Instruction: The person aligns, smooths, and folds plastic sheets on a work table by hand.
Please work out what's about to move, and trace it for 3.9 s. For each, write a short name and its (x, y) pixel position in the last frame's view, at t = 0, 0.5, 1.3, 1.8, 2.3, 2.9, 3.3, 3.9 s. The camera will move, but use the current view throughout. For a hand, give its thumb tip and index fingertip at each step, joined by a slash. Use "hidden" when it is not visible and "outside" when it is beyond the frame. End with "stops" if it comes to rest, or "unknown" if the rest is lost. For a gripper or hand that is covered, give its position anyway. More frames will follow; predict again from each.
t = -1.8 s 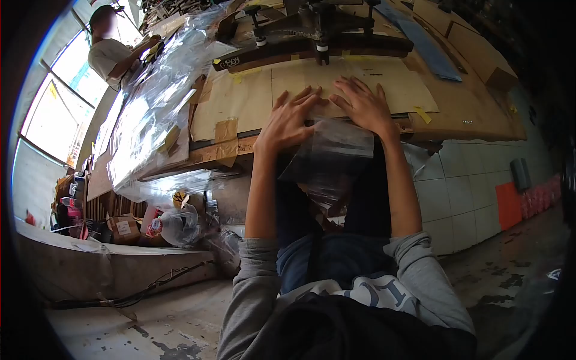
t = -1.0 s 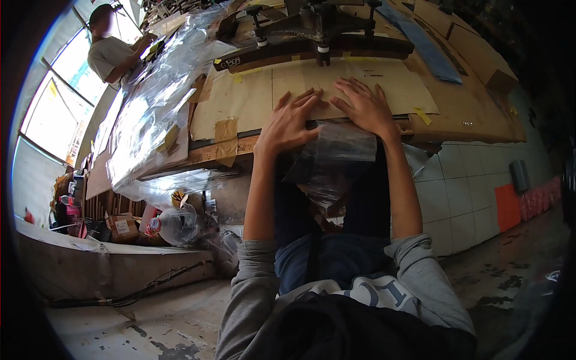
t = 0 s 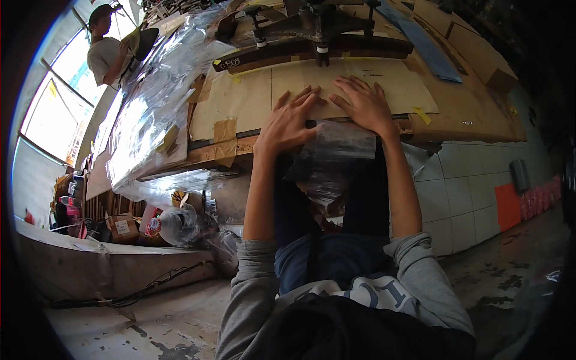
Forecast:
left hand: (324, 131)/(317, 90) (322, 131)/(317, 95) (320, 131)/(323, 100) stops
right hand: (330, 100)/(339, 81) (330, 99)/(338, 81) (342, 94)/(347, 87) (348, 96)/(354, 95) stops

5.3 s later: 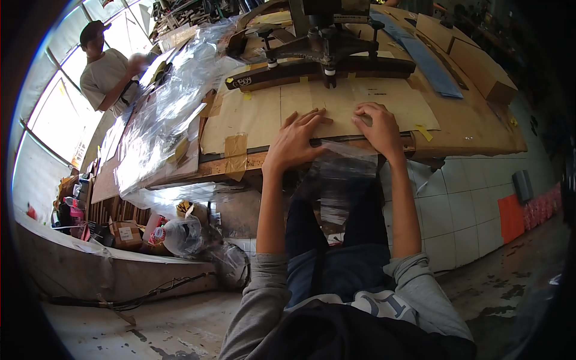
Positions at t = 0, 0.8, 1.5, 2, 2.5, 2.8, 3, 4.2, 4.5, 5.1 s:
clear plastic sheet: (344, 163) (344, 162) (344, 164) (345, 162) (343, 163) (343, 165) (343, 169) (349, 148) stops
left hand: (325, 148)/(327, 119) (323, 150)/(328, 119) (321, 148)/(328, 119) (324, 145)/(342, 132) (322, 143)/(344, 133) (321, 151)/(343, 142) (324, 157)/(341, 152) (319, 127)/(332, 117) stops
right hand: (355, 118)/(359, 114) (356, 118)/(360, 113) (355, 119)/(360, 114) (355, 117)/(359, 113) (356, 115)/(359, 110) (358, 109)/(360, 105) (351, 98)/(352, 88) (339, 93)/(336, 86) (337, 89)/(340, 90) (345, 108)/(348, 99)

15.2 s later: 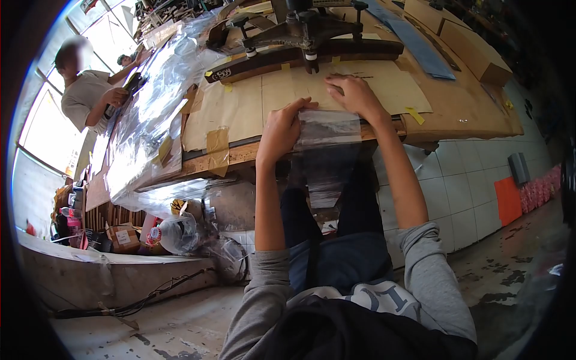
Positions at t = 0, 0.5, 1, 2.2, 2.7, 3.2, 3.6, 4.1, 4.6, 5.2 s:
clear plastic sheet: (328, 136) (329, 136) (330, 136) (328, 138) (325, 137) (326, 152) (344, 169) (342, 166) (342, 171) (340, 225)
left hand: (296, 118)/(311, 106) (296, 118)/(308, 99) (296, 118)/(309, 99) (295, 121)/(312, 110) (293, 119)/(310, 107) (305, 144)/(313, 132) (321, 196)/(334, 193) (312, 199)/(332, 196) (320, 207)/(329, 203) (328, 238)/(328, 233)
right hand: (329, 89)/(327, 81) (329, 89)/(328, 81) (330, 89)/(328, 80) (334, 94)/(335, 85) (337, 90)/(341, 81) (338, 89)/(343, 79) (340, 106)/(340, 94) (345, 79)/(353, 80) (359, 86)/(368, 89) (363, 214)/(350, 222)

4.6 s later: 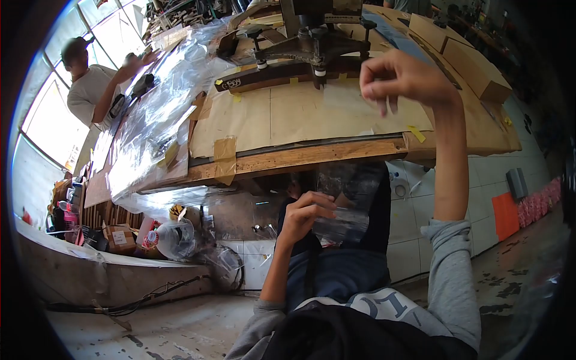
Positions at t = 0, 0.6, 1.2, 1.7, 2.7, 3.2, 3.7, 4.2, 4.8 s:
clear plastic sheet: (347, 184) (341, 237) (339, 221) (345, 211) (344, 183) stops
left hand: (322, 219)/(332, 215) (329, 249)/(329, 244) (321, 255)/(314, 240) (330, 247)/(333, 217) (337, 203)/(336, 190) stops
right hand: (368, 106)/(376, 109) (363, 227)/(350, 235) (352, 237)/(353, 214) (357, 241)/(361, 202) (333, 134)/(334, 120) (334, 134)/(335, 129) (333, 133)/(337, 122) stops

